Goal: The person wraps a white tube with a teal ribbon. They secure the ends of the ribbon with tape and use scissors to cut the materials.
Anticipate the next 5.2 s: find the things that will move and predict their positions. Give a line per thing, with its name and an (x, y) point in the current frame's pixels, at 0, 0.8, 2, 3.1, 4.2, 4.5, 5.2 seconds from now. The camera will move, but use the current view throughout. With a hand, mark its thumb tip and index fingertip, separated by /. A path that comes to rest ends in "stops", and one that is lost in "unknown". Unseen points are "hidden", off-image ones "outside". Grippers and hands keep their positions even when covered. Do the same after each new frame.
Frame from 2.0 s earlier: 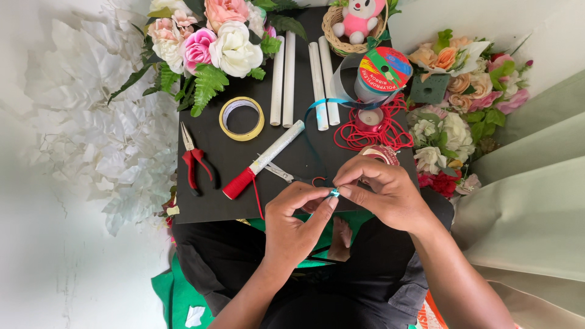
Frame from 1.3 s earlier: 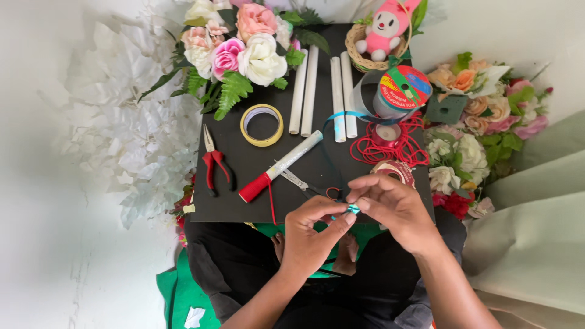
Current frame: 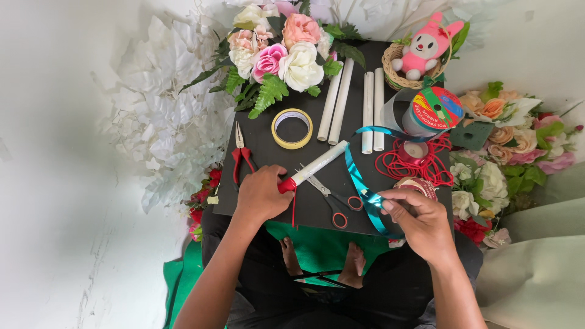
white tube with red-wrapped end: (313, 167) (322, 167) (341, 168) (345, 168) (341, 168) (338, 170) (332, 167)
teal ribbon: (375, 203) (363, 192) (340, 196) (333, 195) stops
left hand: (289, 192)/(285, 175) (305, 203)/(307, 184) (319, 213)/(320, 188) (305, 192)/(323, 185) (305, 191)/(316, 199) (307, 190)/(316, 200) (301, 187)/(314, 187)
right hand: (388, 203)/(382, 194) (373, 192)/(370, 186) (352, 197)/(349, 190) (343, 198)/(342, 189) (345, 200)/(345, 189) (347, 197)/(346, 185) (348, 196)/(347, 185)

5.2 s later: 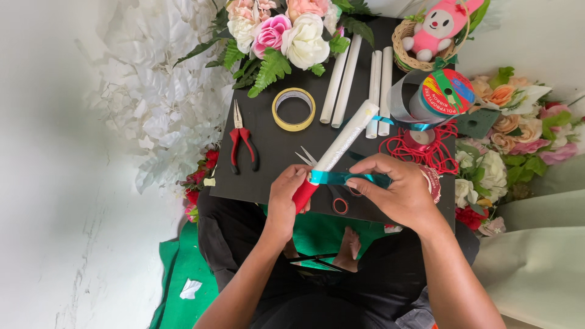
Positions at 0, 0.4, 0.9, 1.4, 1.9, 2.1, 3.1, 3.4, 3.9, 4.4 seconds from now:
teal ribbon: (334, 178) (334, 178) (334, 178) (335, 177) (335, 177) (335, 177) (338, 175) (338, 170) (338, 164) (338, 162)
left hand: (303, 172)/(315, 172) (300, 172)/(315, 170) (307, 175)/(313, 169) (310, 174)/(315, 172) (310, 176)/(316, 179) (307, 174)/(315, 178) (317, 175)/(320, 179) (315, 173)/(323, 181) (312, 173)/(328, 182) (312, 172)/(331, 180)
right hand: (352, 183)/(352, 171) (352, 182)/(351, 170) (352, 183)/(352, 171) (353, 179)/(353, 166) (349, 176)/(350, 166) (350, 175)/(351, 165) (352, 174)/(353, 163) (351, 165)/(353, 155) (348, 162)/(347, 152) (350, 160)/(347, 150)

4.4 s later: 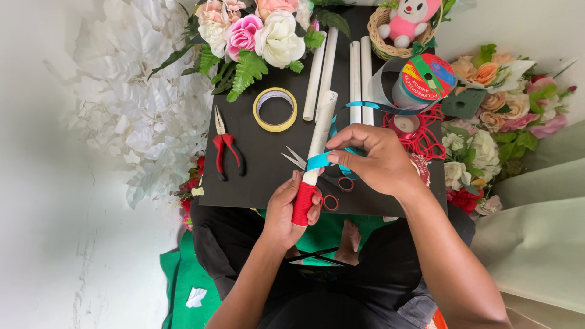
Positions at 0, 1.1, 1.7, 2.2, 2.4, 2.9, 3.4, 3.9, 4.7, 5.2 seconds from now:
white tube with red-wrapped end: (315, 155) (329, 161) (336, 167) (338, 161) (337, 156) (328, 157) (313, 156) (325, 160) (295, 146) (303, 132)
teal ribbon: (320, 160) (328, 168) (334, 174) (338, 164) (335, 162) (334, 158) (330, 150) (339, 167) (386, 166) (354, 179)
left hand: (296, 172)/(316, 178) (311, 182)/(344, 181) (318, 190)/(336, 195) (308, 184)/(327, 185) (329, 196)/(317, 180) (303, 187)/(318, 187) (292, 183)/(313, 184) (324, 199)/(305, 184) (317, 194)/(314, 183) (350, 190)/(328, 179)
right hand: (332, 157)/(327, 147) (337, 160)/(344, 143) (341, 168)/(334, 154) (348, 157)/(342, 153) (343, 156)/(338, 151) (345, 154)/(352, 160) (345, 145)/(349, 150) (357, 180)/(352, 172) (373, 178)/(369, 185) (357, 187)/(354, 192)

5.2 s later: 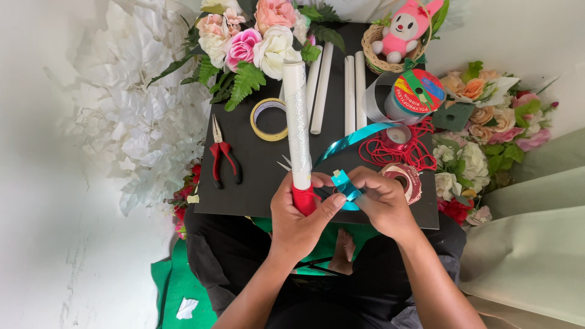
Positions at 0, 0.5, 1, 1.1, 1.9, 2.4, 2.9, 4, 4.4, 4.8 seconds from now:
white tube with red-wrapped end: (299, 142) (303, 147) (337, 148) (343, 151) (350, 153) (351, 153) (351, 155) (352, 157) (345, 155) (340, 156)
teal ribbon: (347, 187) (347, 199) (368, 181) (362, 182) (344, 186) (341, 185) (339, 184) (336, 188) stops
left hand: (344, 198)/(322, 188) (340, 194)/(323, 191) (327, 196)/(330, 183) (334, 197)/(331, 181) (340, 198)/(327, 169) (345, 199)/(326, 170) (318, 194)/(326, 172) (324, 187)/(324, 171) (321, 186)/(315, 168) (318, 185)/(309, 167)
right hand: (350, 195)/(348, 201) (348, 205)/(345, 186) (375, 179)/(371, 173) (370, 179)/(364, 175) (349, 184)/(346, 181) (347, 183)/(345, 179) (344, 186)/(346, 179) (342, 186)/(346, 179) (342, 184)/(346, 176) (345, 182)/(349, 174)

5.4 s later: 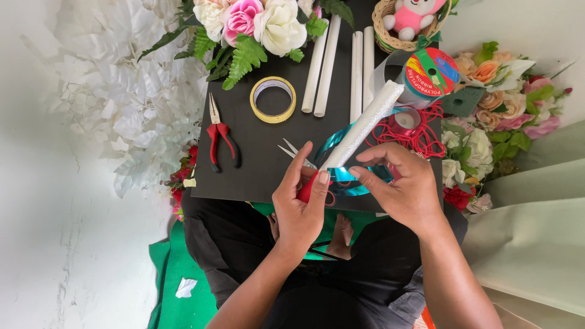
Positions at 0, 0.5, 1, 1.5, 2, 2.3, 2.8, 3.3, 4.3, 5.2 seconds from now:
white tube with red-wrapped end: (353, 140) (345, 141) (343, 143) (345, 148) (347, 152) (349, 152) (353, 152) (347, 147) (337, 151) (340, 160)
teal ribbon: (341, 174) (341, 174) (338, 169) (334, 174) (340, 174) (341, 175) (345, 172) (341, 165) (342, 167) (355, 143)
left hand: (324, 175)/(310, 145) (317, 171)/(300, 144) (313, 168)/(315, 148) (314, 173)/(334, 167) (323, 173)/(337, 188) (312, 166)/(344, 182) (328, 185)/(339, 184) (306, 174)/(330, 177) (312, 182)/(313, 180) (318, 183)/(321, 185)
right hand: (353, 170)/(360, 158) (354, 178)/(356, 158) (357, 164)/(359, 145) (354, 163)/(350, 150) (355, 165)/(349, 156) (355, 165)/(349, 155) (360, 162)/(354, 156) (353, 162)/(350, 149) (358, 171)/(352, 167) (362, 140)/(368, 124)

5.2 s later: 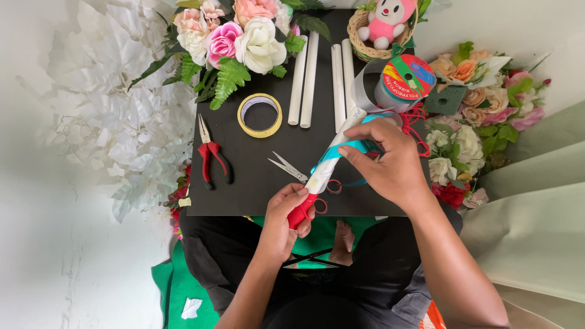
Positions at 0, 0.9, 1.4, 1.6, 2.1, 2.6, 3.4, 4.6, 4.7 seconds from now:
white tube with red-wrapped end: (326, 167) (315, 160) (310, 182) (314, 178) (315, 168) (328, 168) (336, 164) (342, 163) (342, 164)
teal ribbon: (336, 151) (333, 170) (323, 123) (321, 145) stops
left hand: (306, 191)/(311, 193) (302, 188)/(300, 188) (286, 204)/(287, 203) (287, 202)/(300, 204) (294, 196)/(319, 191) (305, 199)/(324, 195) (317, 196)/(320, 203) (331, 196)/(315, 195) (329, 195)/(315, 195)
right hand: (343, 147)/(347, 132) (325, 203)/(328, 200) (354, 108)/(348, 94) (342, 94)/(345, 78) (327, 184)/(324, 176) (320, 189)/(316, 182) (331, 183)/(325, 174) stops

